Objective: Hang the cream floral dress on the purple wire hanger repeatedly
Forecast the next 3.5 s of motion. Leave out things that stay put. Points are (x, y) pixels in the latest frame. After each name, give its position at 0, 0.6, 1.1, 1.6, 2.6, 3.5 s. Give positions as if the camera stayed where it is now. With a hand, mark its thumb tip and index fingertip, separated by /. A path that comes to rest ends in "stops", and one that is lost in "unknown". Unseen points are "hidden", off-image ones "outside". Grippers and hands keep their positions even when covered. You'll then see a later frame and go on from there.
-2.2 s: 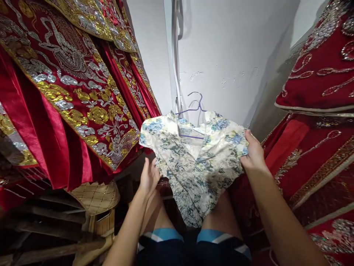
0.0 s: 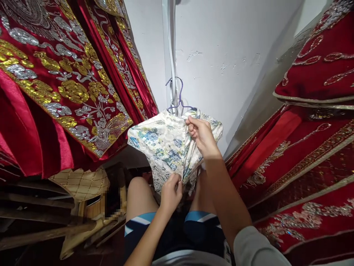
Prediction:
cream floral dress: (174, 148) (175, 144) (185, 149) (182, 153) (187, 188) (174, 160)
left hand: (181, 182)/(182, 187) (165, 116)/(165, 120) unknown
right hand: (187, 115)/(186, 122) (181, 136)/(184, 143) (186, 163)/(188, 171) (191, 166)/(193, 174) (193, 182)/(191, 177) (200, 136)/(204, 140)

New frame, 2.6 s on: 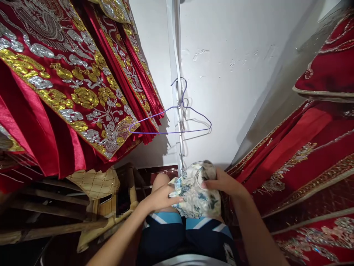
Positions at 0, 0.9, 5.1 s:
cream floral dress: (195, 192) (181, 162) hidden
left hand: (184, 200)/(174, 204) (149, 149)/(146, 153) unknown
right hand: (200, 186)/(198, 181) (208, 137)/(212, 141) unknown

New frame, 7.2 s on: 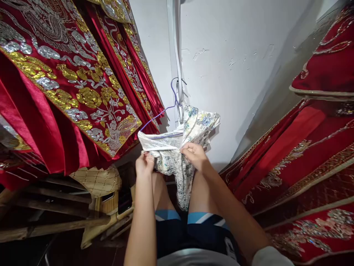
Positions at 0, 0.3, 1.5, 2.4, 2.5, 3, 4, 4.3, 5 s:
cream floral dress: (181, 151) (188, 152) (187, 190) (175, 160) (175, 161) (175, 162) (181, 159) (184, 151) (185, 152)
purple wire hanger: (176, 118) (176, 118) (176, 118) (184, 118) (185, 118) (185, 116) (181, 116) (178, 112) (178, 111)
right hand: (181, 149)/(185, 153) (203, 160)/(208, 169) (203, 174)/(199, 169) (190, 135)/(193, 139) (189, 136)/(192, 140) (195, 134)/(198, 139) (207, 120)/(208, 109) (214, 122)/(215, 123) (219, 121)/(208, 124)

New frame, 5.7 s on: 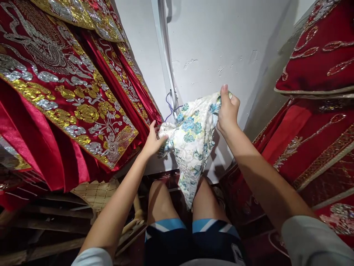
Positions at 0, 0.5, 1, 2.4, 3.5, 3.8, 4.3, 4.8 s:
cream floral dress: (192, 139) (191, 144) (185, 150) (186, 159) (169, 162) (173, 158) (176, 154) (181, 152)
purple wire hanger: (174, 114) (175, 111) (175, 112) (193, 113) (175, 124) stops
left hand: (167, 136)/(159, 122) (156, 126)/(158, 126) (149, 119)/(152, 118) unknown
right hand: (227, 84)/(220, 101) (229, 86)/(218, 92) (220, 105)/(219, 110) (233, 117)/(232, 122) (184, 170)/(189, 182) (185, 182)/(190, 192) (186, 137)/(186, 144) (183, 133)/(183, 142)

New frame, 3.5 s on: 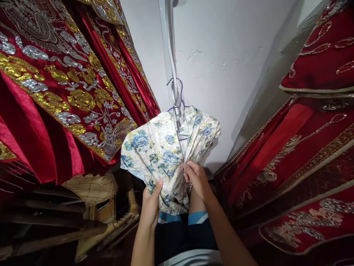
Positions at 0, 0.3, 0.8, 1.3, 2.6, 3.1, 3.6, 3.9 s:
cream floral dress: (169, 157) (172, 152) (176, 149) (183, 146) (192, 181) (200, 198) (197, 180) (171, 165)
left hand: (161, 178)/(157, 175) (180, 181)/(176, 176) (190, 182)/(192, 186) (180, 141)/(181, 132) (183, 161)/(184, 166) (202, 172)/(205, 169) (179, 197)/(171, 203) (140, 166)/(140, 169)
right hand: (184, 165)/(188, 177) (184, 176)/(189, 187) (188, 132)/(187, 138) (186, 127)/(185, 136) (192, 174)/(194, 183) (210, 168)/(195, 181) (207, 158)/(208, 159) (188, 127)/(187, 130)

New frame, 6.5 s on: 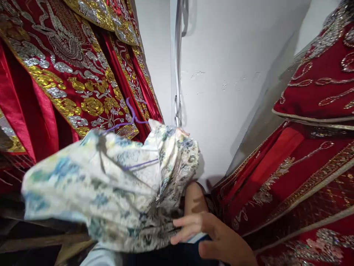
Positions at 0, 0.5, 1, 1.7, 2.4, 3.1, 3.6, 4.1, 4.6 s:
cream floral dress: hidden hidden (165, 171) (174, 163) (171, 160) (169, 155) (181, 171) (183, 197) (183, 207)

